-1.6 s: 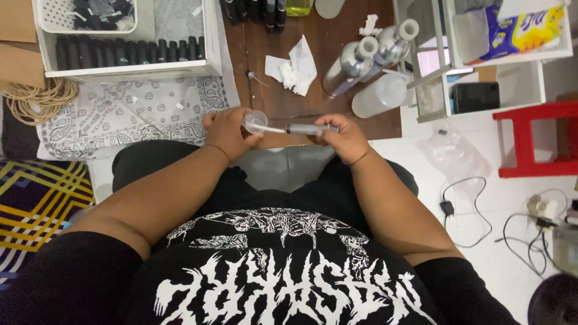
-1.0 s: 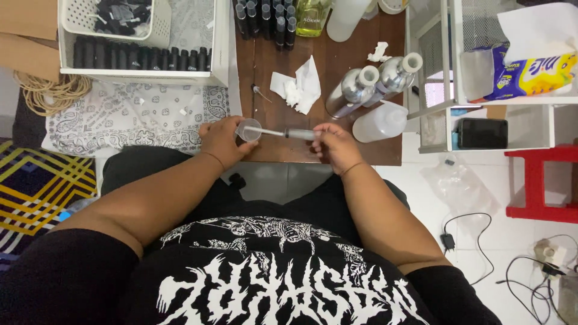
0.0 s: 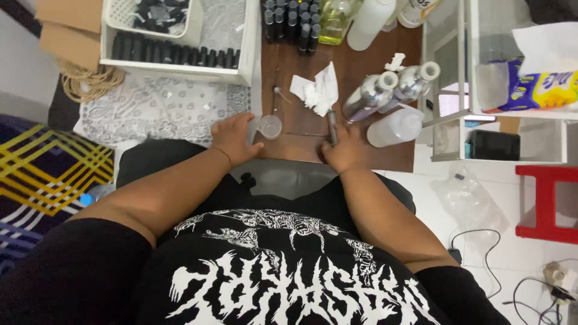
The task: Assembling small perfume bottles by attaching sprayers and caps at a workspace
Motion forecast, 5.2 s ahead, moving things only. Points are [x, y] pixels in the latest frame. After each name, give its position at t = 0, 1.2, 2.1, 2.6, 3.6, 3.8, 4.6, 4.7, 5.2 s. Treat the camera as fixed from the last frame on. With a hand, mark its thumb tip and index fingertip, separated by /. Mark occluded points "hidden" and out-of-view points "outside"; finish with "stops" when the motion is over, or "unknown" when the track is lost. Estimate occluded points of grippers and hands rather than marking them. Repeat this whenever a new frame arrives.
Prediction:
clear plastic measuring cup: [269, 127] [275, 130] [285, 127] [292, 122] [290, 149] [280, 161] [253, 178] [252, 178] [248, 178]
small black perfume bottle: hidden hidden hidden [182, 53] [246, 185] [244, 194] [234, 204] stops
left hand: [261, 145]/[252, 116] [169, 73]/[158, 66] [176, 56]/[166, 58] [189, 60]/[181, 43] [242, 174]/[267, 166] [241, 184]/[265, 177] [229, 194]/[256, 186] [228, 193]/[254, 185] [225, 192]/[251, 185]
right hand: [324, 143]/[335, 127] [275, 145]/[279, 113] [280, 138]/[286, 116] [287, 135]/[292, 113] [285, 176]/[309, 123] [276, 184]/[295, 133] [253, 199]/[254, 158] [255, 198]/[253, 159] [252, 197]/[248, 158]

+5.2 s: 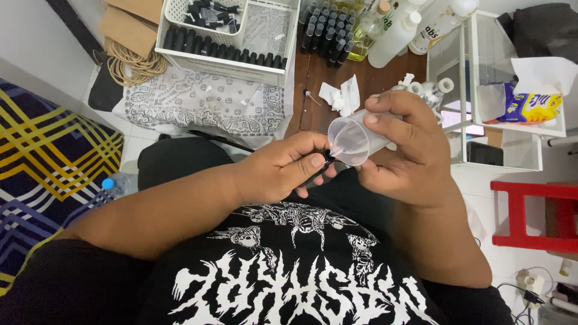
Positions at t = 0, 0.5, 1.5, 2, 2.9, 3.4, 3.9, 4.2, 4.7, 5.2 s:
clear plastic measuring cup: [358, 138] [356, 140] [353, 142] [346, 141] [334, 140] [349, 126] [333, 129] stops
small black perfume bottle: [319, 168] [319, 169] [319, 171] [315, 170] [308, 166] [304, 152] [303, 137] [299, 128] [289, 122] [288, 121]
left hand: [320, 155]/[335, 154] [320, 163]/[337, 154] [321, 165]/[336, 160] [319, 165]/[335, 161] [310, 163]/[325, 162] [308, 161]/[321, 146] [311, 146]/[313, 133] [304, 133]/[301, 125] [293, 128]/[291, 120] [292, 128]/[287, 119]
right hand: [352, 157]/[367, 119] [355, 158]/[364, 123] [356, 162]/[358, 131] [351, 163]/[346, 135] [326, 164]/[322, 140] [336, 154]/[356, 125] [326, 140]/[336, 127] [324, 138]/[335, 122] [323, 143]/[341, 115] [325, 144]/[339, 118]

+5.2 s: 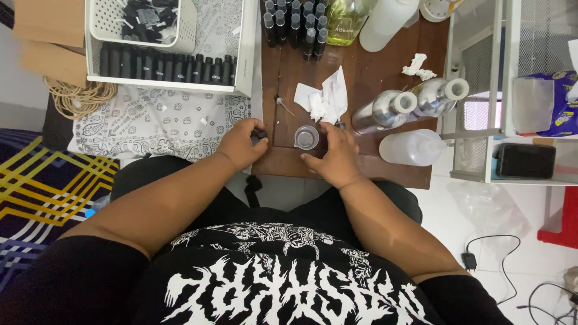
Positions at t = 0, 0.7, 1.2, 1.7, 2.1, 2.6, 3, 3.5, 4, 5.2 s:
black sprayer with dip tube: hidden hidden hidden hidden hidden hidden hidden hidden [138, 2] [154, 278]
left hand: [266, 141]/[261, 128] [152, 57]/[155, 61] [175, 22]/[182, 25] [166, 33]/[165, 28] [173, 17]/[165, 40] [135, 25]/[125, 22] [170, 24]/[162, 13] [167, 22]/[164, 12] outside [149, 281]/[162, 281]
right hand: [305, 158]/[322, 123] [305, 160]/[327, 123] [321, 155]/[332, 123] [320, 152]/[332, 124] [317, 149]/[330, 124] [322, 148]/[331, 124] [323, 146]/[331, 124] [324, 144]/[330, 124] [327, 142]/[331, 122] [207, 298]/[212, 292]

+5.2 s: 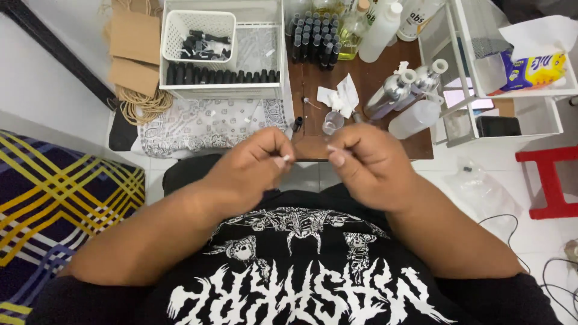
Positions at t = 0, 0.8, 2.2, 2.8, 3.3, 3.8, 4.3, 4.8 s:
black sprayer with dip tube: [284, 160] [370, 208] [348, 190] [346, 184] [351, 181] [345, 183] [346, 183] [343, 188]
left hand: [280, 163]/[289, 162] [372, 206]/[375, 206] [349, 186]/[349, 185] [347, 184]/[347, 181] [353, 179]/[352, 180] [346, 182]/[346, 183] [348, 180]/[349, 178] [346, 189]/[339, 193]
right hand: [331, 154]/[329, 158] [388, 203]/[378, 208] [362, 189]/[356, 192] [361, 185]/[358, 186] [367, 180]/[362, 183] [359, 181]/[356, 183] [363, 182]/[361, 186] [356, 188]/[361, 195]

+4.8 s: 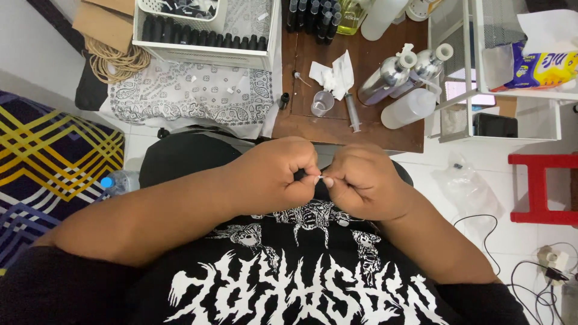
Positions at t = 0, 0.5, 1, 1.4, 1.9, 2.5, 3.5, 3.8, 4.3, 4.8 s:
black sprayer with dip tube: [312, 176] [310, 170] [310, 172] [310, 174] [309, 176] [307, 179] [308, 171] [311, 165] [296, 148] [299, 163]
left hand: [314, 177]/[306, 181] [315, 170]/[311, 173] [313, 173]/[312, 173] [312, 176]/[312, 176] [313, 178]/[313, 178] [313, 177]/[305, 181] [315, 168]/[304, 170] [308, 164]/[294, 168] [304, 151]/[298, 147] [307, 161]/[295, 164]
right hand: [325, 178]/[330, 185] [325, 173]/[328, 178] [325, 171]/[327, 179] [327, 174]/[327, 180] [326, 175]/[326, 181] [319, 178]/[324, 187] [323, 171]/[323, 175] [317, 162]/[320, 169] [321, 147]/[319, 143] [317, 161]/[321, 170]

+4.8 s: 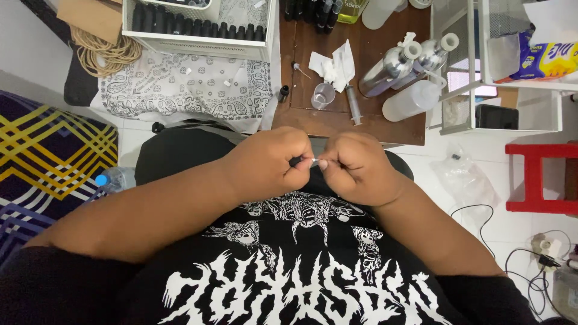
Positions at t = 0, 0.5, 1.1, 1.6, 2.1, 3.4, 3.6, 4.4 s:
small black perfume bottle: [284, 93] [284, 93] [284, 93] [284, 93] [285, 93] [302, 162] [304, 170] [307, 169]
black sprayer with dip tube: [303, 161] [300, 155] [302, 134] [345, 94] [368, 76] [344, 138] [340, 147] [333, 160]
left hand: [312, 159]/[299, 162] [300, 163]/[302, 134] [311, 147]/[304, 106] [284, 105]/[276, 77] [290, 103]/[291, 92] [324, 175]/[338, 151] [321, 183]/[332, 163] [321, 181]/[319, 165]
right hand: [321, 159]/[326, 167] [308, 150]/[313, 141] [313, 140]/[305, 127] [340, 102]/[341, 87] [358, 84]/[362, 66] [343, 150]/[334, 130] [336, 161]/[331, 139] [325, 173]/[326, 153]

